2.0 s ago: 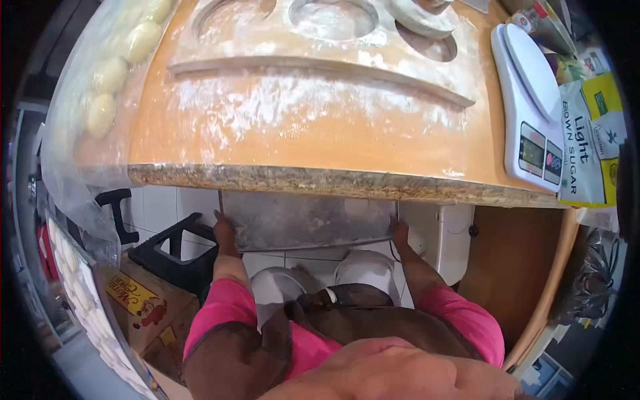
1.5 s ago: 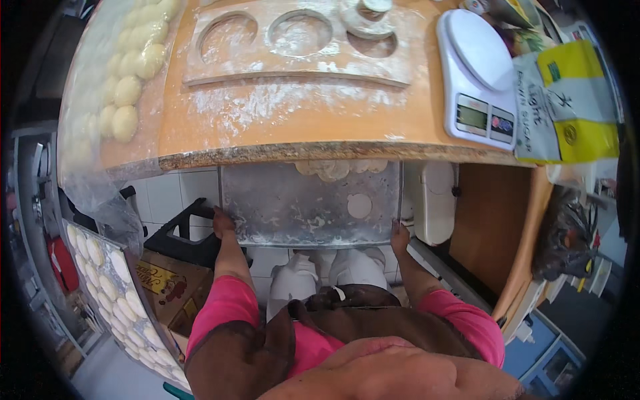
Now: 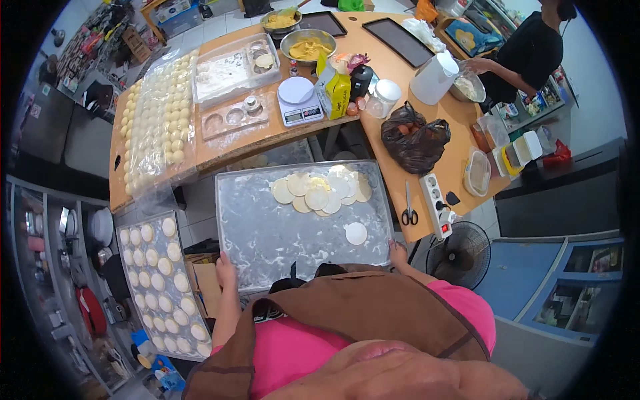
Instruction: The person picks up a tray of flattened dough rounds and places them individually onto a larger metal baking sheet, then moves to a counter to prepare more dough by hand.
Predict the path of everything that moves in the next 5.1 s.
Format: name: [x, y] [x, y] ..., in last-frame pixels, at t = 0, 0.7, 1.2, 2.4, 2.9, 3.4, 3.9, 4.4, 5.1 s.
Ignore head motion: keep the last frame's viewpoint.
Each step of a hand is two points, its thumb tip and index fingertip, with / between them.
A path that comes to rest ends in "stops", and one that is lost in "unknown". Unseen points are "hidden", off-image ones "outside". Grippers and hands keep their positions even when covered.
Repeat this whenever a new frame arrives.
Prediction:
large metal baking tray: [303, 222] [272, 236] [289, 265] [272, 269] [268, 267] [272, 268] stops
pile of round liners: [322, 190] [322, 190] [322, 190] [322, 190] [322, 190] [322, 190] [230, 253] [256, 257] [279, 248]
left hand: [223, 248]/[227, 257] [202, 302]/[207, 301] [272, 342]/[279, 340] [300, 337]/[300, 336] unknown
right hand: [391, 237]/[391, 243] [368, 222]/[371, 227] [361, 199]/[364, 199] [291, 190]/[294, 187] [289, 192]/[294, 188] [288, 190]/[292, 187] [262, 223]/[246, 214] [276, 237]/[251, 241] [280, 223]/[274, 221]

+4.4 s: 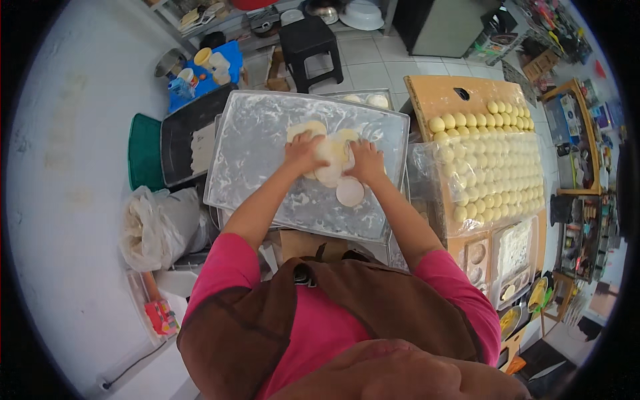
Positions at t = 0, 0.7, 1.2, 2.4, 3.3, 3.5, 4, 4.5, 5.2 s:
cream round liner: hidden hidden [292, 191] [252, 111] [252, 108] [252, 107] [247, 107] stops
white round liner: hidden hidden [355, 189] [285, 120] [277, 113] stops
white round liner: hidden hidden hidden hidden hidden hidden hidden [306, 177] [295, 137]
cream round liner: hidden hidden hidden hidden hidden hidden hidden [332, 190] [356, 132]
pile of round liners: [328, 153] [325, 177] [316, 185] stops
left hand: [326, 163]/[320, 133] [299, 187]/[294, 186] [280, 180]/[279, 179] [252, 122]/[257, 124] [257, 117]/[256, 105] [258, 117]/[256, 105] [304, 170]/[310, 141] [299, 176]/[300, 166] [288, 127]/[287, 119]
right hand: [347, 172]/[352, 140] [366, 178]/[370, 170] [372, 181]/[377, 178] [296, 120]/[302, 115] [286, 123]/[279, 112] [289, 124]/[282, 113] [345, 170]/[364, 150] [343, 191]/[352, 182] [353, 132]/[357, 122]

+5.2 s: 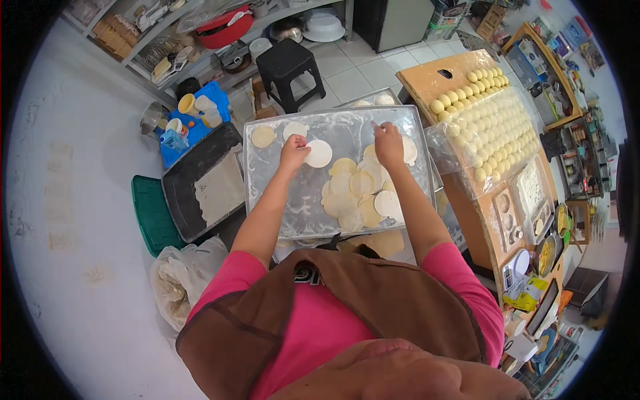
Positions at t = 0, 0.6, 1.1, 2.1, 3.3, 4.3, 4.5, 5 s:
white round liner: [318, 153] [330, 134] [331, 132] [333, 133] [330, 127] stops
cream round liner: [380, 130] [363, 126] stops
left hand: [311, 145]/[306, 138] [329, 146]/[333, 134] [343, 149]/[343, 136] [305, 148]/[306, 134] [239, 202]/[242, 202] [249, 197]/[250, 207] [250, 199]/[249, 208] [251, 203]/[246, 206]
right hand: [374, 131]/[375, 121] [368, 141]/[362, 129] [363, 139]/[361, 125] [332, 146]/[329, 130] [428, 201]/[434, 200] [435, 187]/[434, 191] [435, 186]/[435, 190] [437, 186]/[443, 185]

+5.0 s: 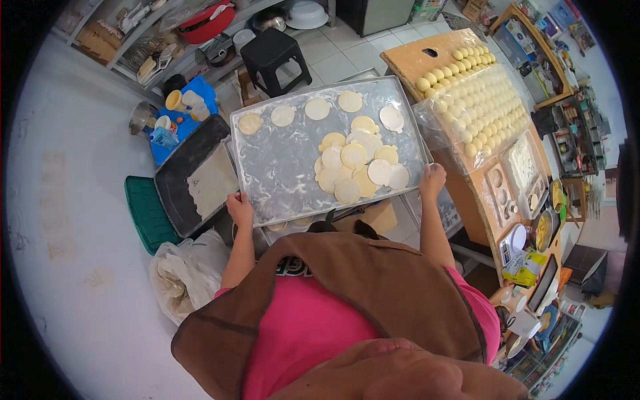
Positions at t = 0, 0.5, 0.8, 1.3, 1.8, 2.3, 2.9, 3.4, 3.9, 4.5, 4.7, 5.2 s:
white round liner: [317, 108] [317, 108] [317, 108] [309, 109] [309, 109] [309, 109] [309, 109] [309, 109] [309, 107] [306, 106] stops
cream round liner: [350, 101] [350, 101] [350, 98] [343, 95] [340, 91] [340, 91] [340, 91] [337, 97] [333, 102] stops
yellow round liner: [364, 126] [364, 126] [364, 126] [372, 96] [368, 96] [362, 96] stops
pale round liner: [392, 118] [392, 116] [385, 112] [387, 105] [388, 99] [388, 94] stops
left hand: [244, 189]/[238, 193] [333, 152]/[331, 130] [360, 127]/[358, 109] [347, 130]/[345, 113] [376, 127]/[375, 107] [366, 121]/[360, 99] [367, 126]/[365, 106] [352, 127]/[344, 106] [316, 121]/[313, 105] [284, 126]/[286, 115] [281, 126]/[285, 115] [290, 125]/[292, 112]
right hand: [428, 163]/[434, 161] [390, 129]/[398, 116] [383, 118]/[393, 107] [374, 109]/[372, 105] [395, 110]/[390, 101] [377, 112]/[377, 104] [387, 108]/[385, 99] [369, 113]/[365, 104] [352, 116]/[345, 106] [317, 129]/[310, 118] [314, 131]/[307, 117] [328, 123]/[330, 105]

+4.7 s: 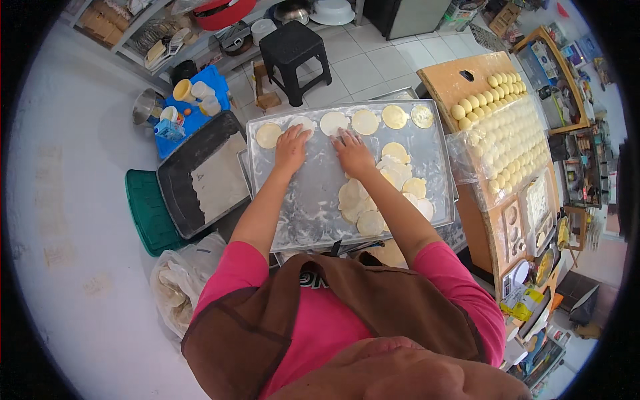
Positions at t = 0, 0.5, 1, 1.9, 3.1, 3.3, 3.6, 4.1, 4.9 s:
yellow round liner: hidden hidden hidden hidden [349, 202] [364, 198] [420, 166] [426, 143] [424, 142]
yellow round liner: hidden hidden hidden hidden [344, 176] [337, 171] [333, 182] [340, 202] [380, 200]
left hand: [304, 140]/[309, 129] [315, 141]/[317, 127] [296, 151]/[288, 133] [326, 158]/[318, 134] [338, 168]/[344, 161] [330, 165]/[337, 157] [312, 169]/[333, 165] [312, 189]/[341, 179] [370, 190]/[379, 184]
right hand: [339, 151]/[334, 134] [355, 143]/[359, 124] [358, 144]/[361, 125] [389, 175]/[411, 155] [360, 189]/[364, 178] [375, 192]/[379, 181] [423, 168]/[431, 165] [418, 155]/[421, 143] [386, 198]/[386, 179]

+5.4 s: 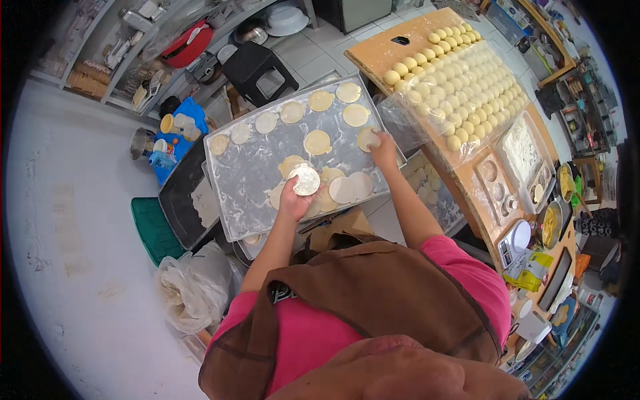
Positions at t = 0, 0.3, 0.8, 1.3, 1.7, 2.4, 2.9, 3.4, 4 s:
white round liner: [304, 180] [300, 180] [311, 173] [332, 182] [378, 158] [377, 176] [373, 181] stops
white round liner: hidden hidden hidden hidden [345, 176] [341, 185] [319, 177] [313, 181] [311, 183]
left hand: [295, 173]/[306, 164] [288, 174]/[301, 164] [299, 173]/[309, 164] [322, 173]/[330, 171] [335, 166]/[343, 165] [337, 180]/[333, 175] [311, 170]/[314, 175] [301, 175]/[305, 180] [298, 177]/[301, 182]
right hand: [369, 143]/[374, 127] [365, 145]/[367, 130] [348, 153]/[346, 134] [337, 182]/[335, 167] [389, 158]/[390, 149] [386, 176]/[388, 164] [373, 189]/[372, 169] [360, 158]/[358, 141] [349, 136]/[347, 121]

